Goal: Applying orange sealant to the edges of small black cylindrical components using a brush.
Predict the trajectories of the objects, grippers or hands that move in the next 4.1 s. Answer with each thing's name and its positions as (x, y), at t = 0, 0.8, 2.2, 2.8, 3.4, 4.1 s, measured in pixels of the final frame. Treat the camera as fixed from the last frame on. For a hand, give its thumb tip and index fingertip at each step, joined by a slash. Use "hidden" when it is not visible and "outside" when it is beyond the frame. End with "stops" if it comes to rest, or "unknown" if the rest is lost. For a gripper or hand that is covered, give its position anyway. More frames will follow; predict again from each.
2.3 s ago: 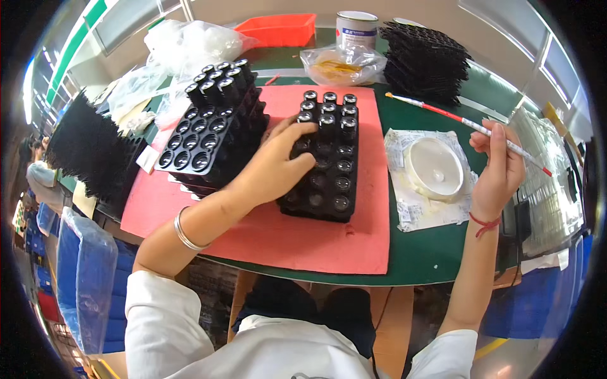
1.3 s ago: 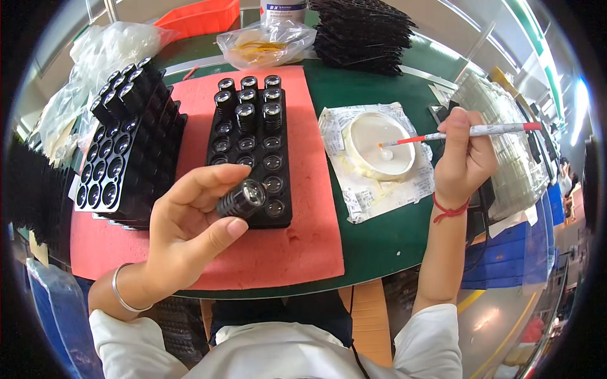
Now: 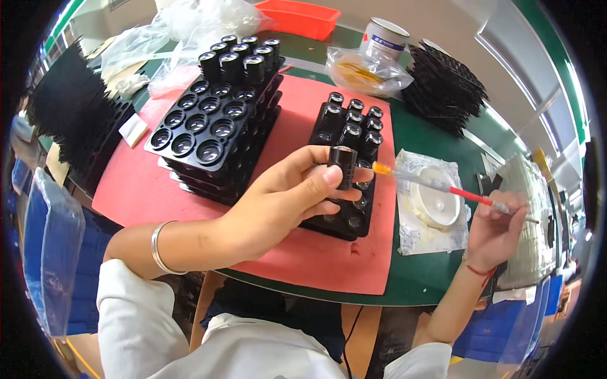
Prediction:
red and white paintbrush: (457, 191) (450, 191) (476, 161) (492, 171) (511, 214) (508, 208)
black cylindrical component: (341, 167) (347, 178) (242, 80) stops
black cylindrical component: (350, 135) (350, 135) (350, 135) (350, 135) (350, 135) (329, 201)
left hand: (336, 168)/(347, 163) (346, 185)/(355, 171) (236, 93)/(224, 75) (359, 179)/(362, 144) (359, 163)/(358, 128) (332, 220)/(317, 174)
right hand: (528, 211)/(513, 206) (515, 206)/(499, 199) (511, 183)/(501, 174) (513, 182)/(502, 175) (529, 201)/(516, 199) (519, 189)/(506, 198)

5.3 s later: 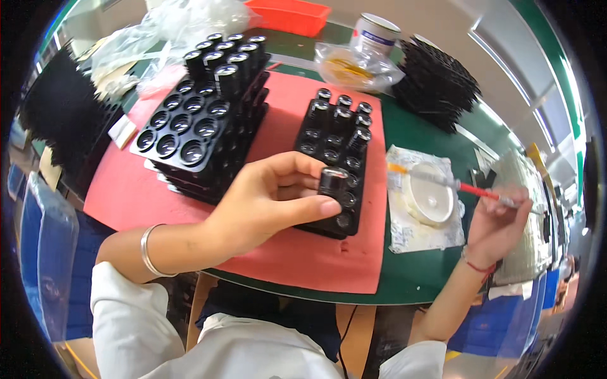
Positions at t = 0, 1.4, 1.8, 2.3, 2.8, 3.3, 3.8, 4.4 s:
red and white paintbrush: (467, 188) (456, 182) (470, 168) (467, 166) (474, 168) (489, 175) (510, 202) (502, 207)
black cylindrical component: (332, 187) (339, 207) (169, 53) (206, 76) stops
black cylindrical component: (359, 140) (359, 140) (359, 140) (359, 140) (359, 140) (359, 140) (344, 152) (332, 272)
left hand: (332, 206)/(329, 179) (323, 231)/(332, 191) (172, 66)/(162, 49) (200, 86)/(188, 73) (189, 88)/(181, 75) (361, 192)/(373, 150) (342, 174)/(354, 156) (323, 277)/(331, 260)
right hand: (534, 201)/(517, 201) (523, 196)/(503, 193) (523, 192)/(506, 189) (520, 190)/(504, 187) (508, 180)/(493, 175) (510, 180)/(499, 173) (522, 188)/(509, 189) (519, 190)/(511, 180)

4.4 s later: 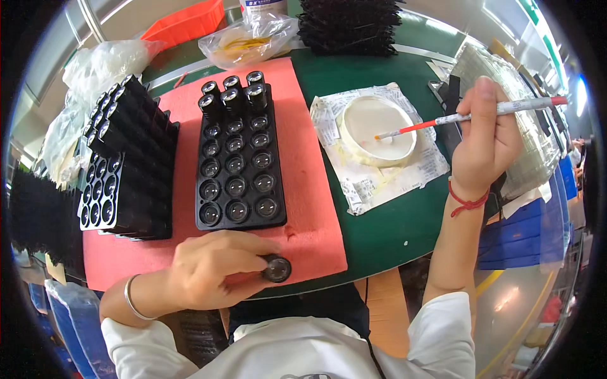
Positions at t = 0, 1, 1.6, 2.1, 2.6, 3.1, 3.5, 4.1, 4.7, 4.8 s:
red and white paintbrush: (469, 117) (460, 99) (408, 129) (396, 165) (394, 155) (400, 143) (414, 111) (409, 100) (415, 92) (416, 86)
black cylindrical component: (275, 268) (289, 271) (256, 222) (253, 217) (259, 211) (259, 208) (81, 244) (97, 144) (89, 149) (89, 149)
left hand: (271, 274)/(258, 259) (279, 283)/(284, 254) (257, 260)/(248, 215) (259, 249)/(241, 218) (257, 244)/(248, 211) (251, 241)/(255, 201) (102, 276)/(47, 212) (98, 152)/(92, 151) (80, 156)/(77, 152) (78, 160)/(77, 150)
right hand: (483, 86)/(467, 77) (487, 72)/(465, 80) (512, 91)/(492, 105) (504, 110)/(477, 130) (498, 108)/(464, 127) (497, 101)/(467, 120) (496, 89)/(474, 102) (490, 85)/(467, 95) (488, 81)/(463, 84) (483, 78)/(460, 79)

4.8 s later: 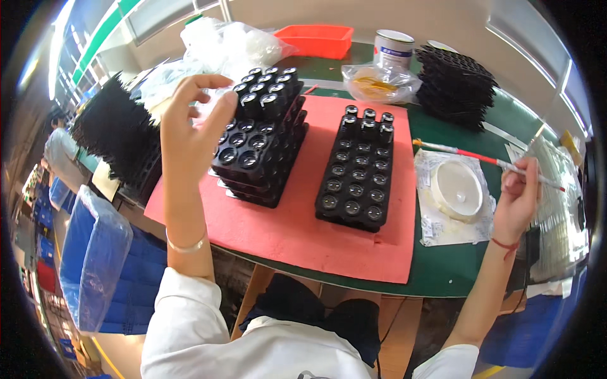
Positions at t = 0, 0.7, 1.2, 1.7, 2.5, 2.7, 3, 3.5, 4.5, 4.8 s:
red and white paintbrush: (491, 160) (508, 164) (506, 163) (528, 193) (517, 182) (519, 181) (504, 171) (464, 206) (474, 180) (480, 172)
black cylindrical component: (349, 126) (349, 126) (349, 113) (362, 227) (366, 265) (369, 266) (365, 233) (367, 200) (369, 203) (309, 129)
left hand: (242, 104)/(239, 97) (358, 148)/(359, 130) (361, 146)/(357, 115) (352, 247)/(357, 240) (354, 275)/(377, 253) (358, 280)/(377, 254) (359, 259)/(373, 216) (363, 224)/(361, 190) (360, 231)/(366, 192) (297, 161)/(292, 115)
right hand: (535, 164)/(520, 162) (533, 161)/(516, 162) (533, 160)/(517, 161) (542, 175)/(527, 177) (529, 160)/(519, 164) (534, 164)/(523, 165) (553, 174)/(537, 179) (536, 185)/(516, 198) (534, 176)/(517, 184) (538, 177)/(524, 183)

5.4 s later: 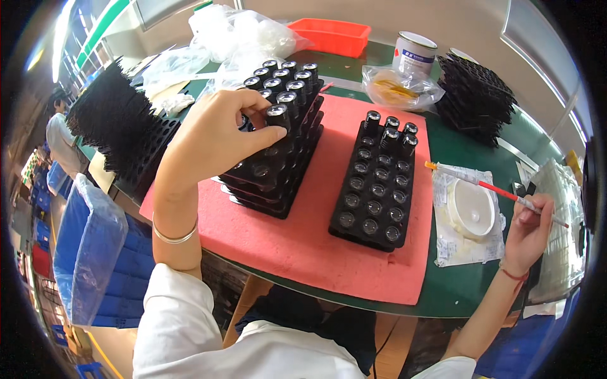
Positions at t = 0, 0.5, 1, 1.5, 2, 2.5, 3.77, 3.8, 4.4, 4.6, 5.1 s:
red and white paintbrush: (499, 190) (505, 185) (514, 177) (514, 176) (495, 177) (484, 181) (500, 168) (500, 166) (506, 162) (507, 163) (512, 166)
black cylindrical component: (390, 140) (390, 140) (390, 140) (389, 135) (388, 146) (390, 148) (401, 162) (393, 160) (247, 115) stops
left hand: (274, 132)/(262, 113) (278, 132)/(261, 114) (394, 193)/(394, 148) (397, 169)/(393, 135) (387, 154)/(382, 139) (385, 153)/(387, 144) (384, 162)/(391, 141) (377, 170)/(381, 134) (248, 126)/(232, 113) (251, 125)/(235, 112) (246, 119)/(232, 107)
right hand: (551, 203)/(537, 206) (551, 198)/(537, 194) (552, 191)/(539, 185) (552, 192)/(538, 186) (545, 200)/(535, 189) (536, 211)/(526, 199) (539, 194)/(531, 183) (539, 194)/(531, 182) (541, 190)/(533, 177) stops

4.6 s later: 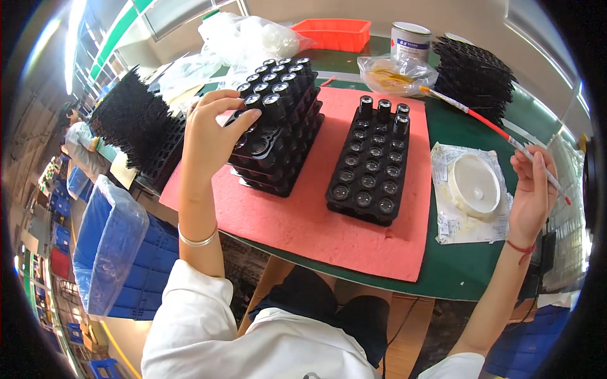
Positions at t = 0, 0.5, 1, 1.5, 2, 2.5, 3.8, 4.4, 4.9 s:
red and white paintbrush: (500, 132) (504, 133) (505, 133) (513, 142) (534, 169) (542, 192) (485, 179) (478, 177) (489, 162)
black cylindrical component: (401, 125) (401, 125) (401, 125) (401, 125) (399, 137) (393, 254) (378, 165) stops
left hand: (252, 114)/(239, 105) (248, 110)/(236, 101) (284, 121)/(263, 99) (409, 164)/(405, 131) (382, 157)/(394, 145) (378, 269)/(400, 241) (381, 189)/(373, 163) (384, 185)/(369, 163) (380, 178)/(377, 163)
right hand: (540, 157)/(531, 145) (539, 155)/(531, 144) (537, 152)/(528, 141) (533, 152)/(525, 143) (555, 166)/(538, 163) (557, 169)/(548, 166) (559, 176)/(539, 182) (547, 175)/(525, 179) (551, 173)/(534, 170)

